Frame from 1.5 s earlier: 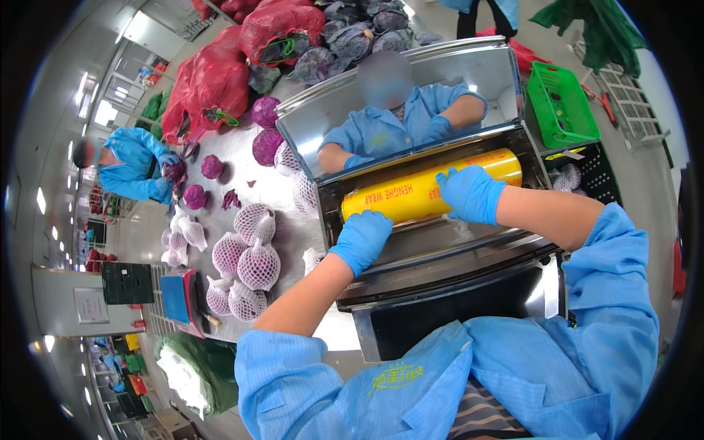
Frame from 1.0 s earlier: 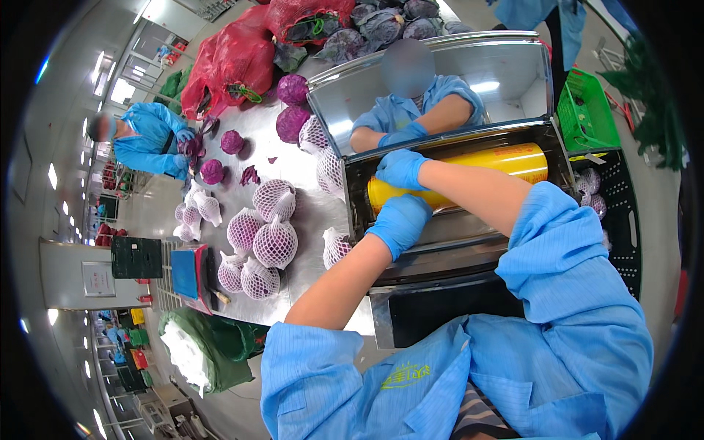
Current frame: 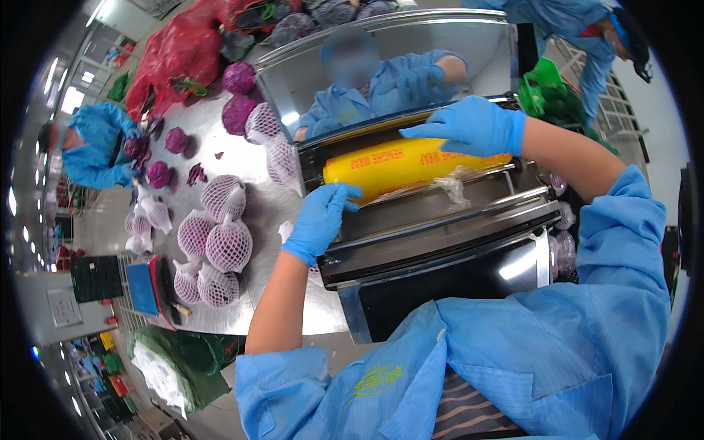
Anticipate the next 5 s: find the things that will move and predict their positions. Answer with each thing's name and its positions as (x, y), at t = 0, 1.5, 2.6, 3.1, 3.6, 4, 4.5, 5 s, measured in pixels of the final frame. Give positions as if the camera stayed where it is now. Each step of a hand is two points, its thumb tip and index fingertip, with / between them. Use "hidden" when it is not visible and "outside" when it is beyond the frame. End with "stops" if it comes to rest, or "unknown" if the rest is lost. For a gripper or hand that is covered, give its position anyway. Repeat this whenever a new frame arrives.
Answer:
blue metal lid of the wrapping machine: (387, 71) (387, 71) (387, 71) (387, 71) (387, 71) (387, 71) (379, 67) (379, 92)
left hand: (345, 187)/(356, 194) (335, 210)/(319, 214) (345, 301)/(346, 287) (364, 320)/(353, 305) (394, 334)/(391, 320) (372, 343)/(366, 330) (366, 338)/(355, 326) (341, 333)/(330, 323)
right hand: (446, 148)/(408, 131) (530, 174)/(518, 160) (536, 264)/(527, 252) (546, 262)/(541, 246) (543, 279)/(552, 245) (534, 276)/(531, 256) (398, 33)/outside (415, 83)/(422, 64)

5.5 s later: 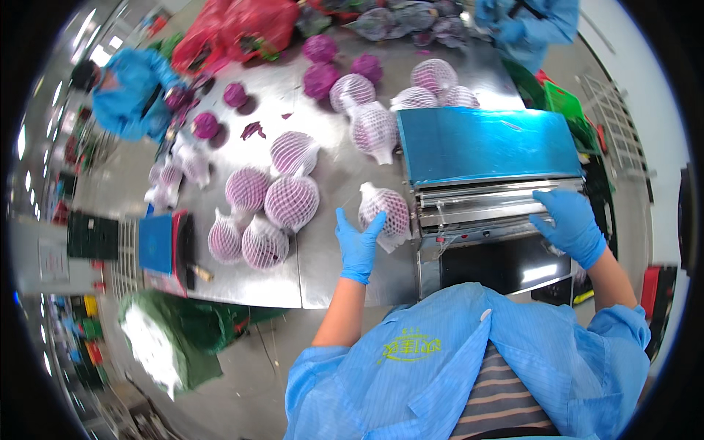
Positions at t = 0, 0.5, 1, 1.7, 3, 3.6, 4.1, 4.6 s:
red cabbage in white foam net: (227, 240) (227, 240) (227, 240) (227, 240) (227, 240) (228, 236) (208, 244) (419, 170)
left hand: (384, 218)/(339, 211) (374, 215)/(358, 193) (343, 201)/(342, 188) (379, 207)/(342, 191) (360, 231)/(323, 216) (227, 239)/(212, 219) (189, 248)/(198, 226) (381, 145)/(403, 135)
right hand: (536, 222)/(538, 199) (506, 308)/(510, 284) (493, 306)/(499, 294) (508, 292)/(507, 270) (508, 260)/(498, 236) (425, 293)/(416, 268) (364, 298)/(348, 266) (441, 188)/(439, 118)

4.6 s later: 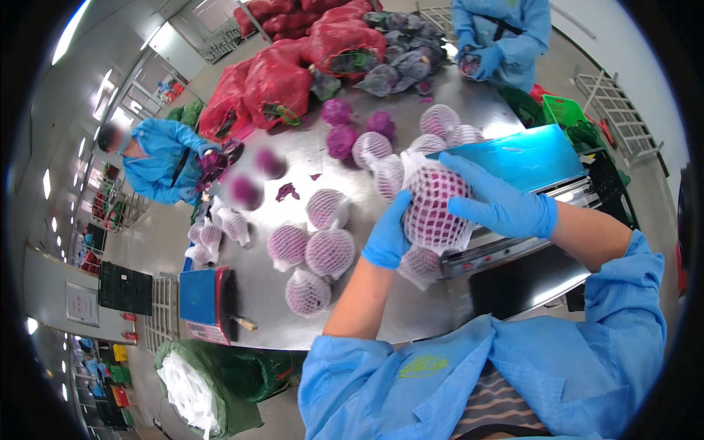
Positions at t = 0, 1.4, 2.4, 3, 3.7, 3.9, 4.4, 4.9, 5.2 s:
red cabbage in white foam net: (437, 206) (507, 163) (504, 167) (504, 167) (501, 169) (507, 171) (565, 277) (550, 281) (559, 281)
left hand: (402, 190)/(420, 180) (520, 187)/(474, 160) (437, 238)/(463, 223) (463, 282)/(474, 260) (503, 182)/(471, 126) (519, 209)/(481, 143) (558, 252)/(566, 260) (492, 309)/(520, 340) (500, 302)/(515, 317)
right hand: (453, 214)/(445, 159) (525, 158)/(510, 140) (583, 192)/(570, 193) (610, 222)/(603, 214) (524, 199)/(502, 140) (527, 204)/(503, 150) (584, 292)/(564, 246) (565, 286)/(552, 263) (571, 291)/(555, 266)

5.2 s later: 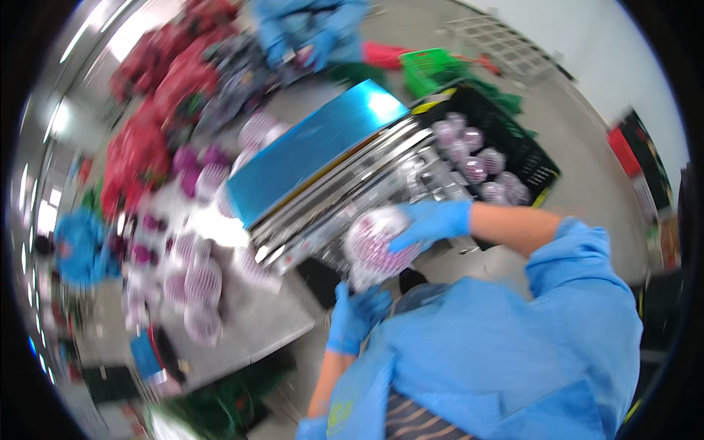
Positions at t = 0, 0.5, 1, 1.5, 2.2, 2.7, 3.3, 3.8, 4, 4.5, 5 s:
red cabbage in white foam net: (382, 242) (379, 242) (383, 244) (374, 242) (362, 338) (425, 288) (499, 144) (464, 135) (464, 132) (456, 116) (456, 116)
left hand: (342, 281)/(381, 287) (324, 286)/(324, 271) (402, 263)/(398, 222) (376, 236)/(335, 214) (311, 326)/(342, 312) (418, 279)/(403, 255) (453, 171)/(448, 184) (406, 206)/(401, 218) (377, 214)/(375, 221) (263, 249)/(281, 242) (231, 319)/(250, 311)
right hand: (393, 248)/(380, 226) (393, 253)/(392, 214) (416, 264)/(404, 210) (400, 179)/(380, 187) (337, 296)/(347, 319) (439, 305)/(432, 236) (501, 135)/(497, 137) (459, 127)/(475, 130) (464, 127)/(480, 124) (327, 53)/(336, 28) (248, 135)/(254, 134)

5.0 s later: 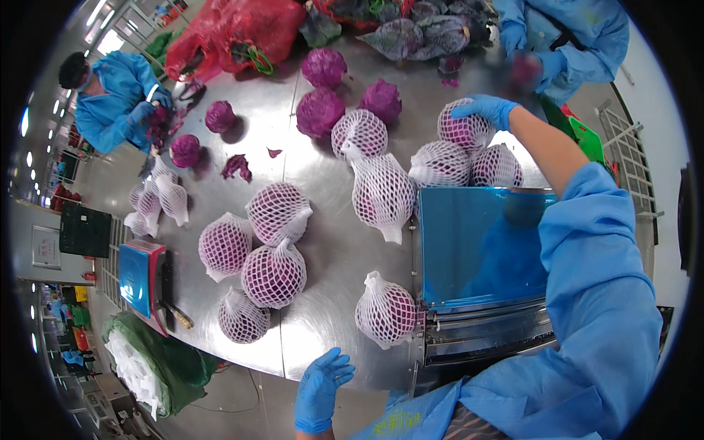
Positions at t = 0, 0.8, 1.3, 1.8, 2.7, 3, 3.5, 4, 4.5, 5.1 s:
red cabbage in white foam net: (465, 124) (584, 229) (571, 253) (564, 253) (564, 253) (564, 253) (560, 256) (584, 247) (526, 381) (529, 391)
left hand: (317, 370)/(334, 349) (559, 246)/(532, 214) (541, 251)/(512, 221) (360, 280)/(328, 267) (457, 311)/(489, 304) outside (571, 223)/(534, 167) (591, 252)/(564, 217) (515, 406)/(500, 374) (510, 415)/(523, 387)
right hand: (459, 111)/(452, 108) (596, 218)/(584, 182) (582, 286)/(585, 210) (605, 251)/(590, 206) (589, 290)/(576, 289) (632, 368)/(630, 362) (565, 300)/(587, 208) (604, 267)/(603, 207) (529, 402)/(545, 351) (532, 401)/(547, 355)

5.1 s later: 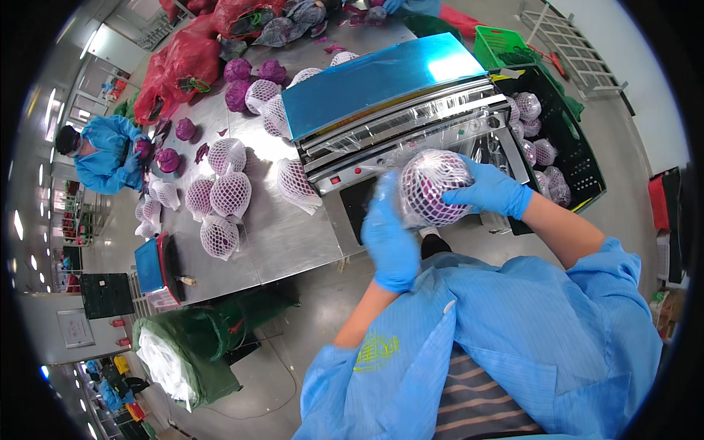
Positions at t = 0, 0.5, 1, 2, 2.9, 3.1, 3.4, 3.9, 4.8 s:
red cabbage in white foam net: (436, 188) (420, 192) (418, 194) (323, 278) (548, 170) (551, 166) (537, 137) (531, 142) hidden
left hand: (399, 197)/(406, 174) (432, 186)/(385, 151) (414, 176)/(398, 158) (278, 290)/(302, 256) (532, 136)/(518, 139) (537, 141)/(531, 153) (510, 150)/(499, 164) (407, 189)/(416, 200) (217, 248)/(212, 238)
right hand: (447, 197)/(446, 159) (522, 184)/(507, 200) (428, 221)/(421, 185) (327, 237)/(315, 204) (567, 178)/(547, 147) (561, 158)/(557, 157) (534, 131)/(545, 136) (531, 152)/(543, 142) (494, 95)/(498, 101)

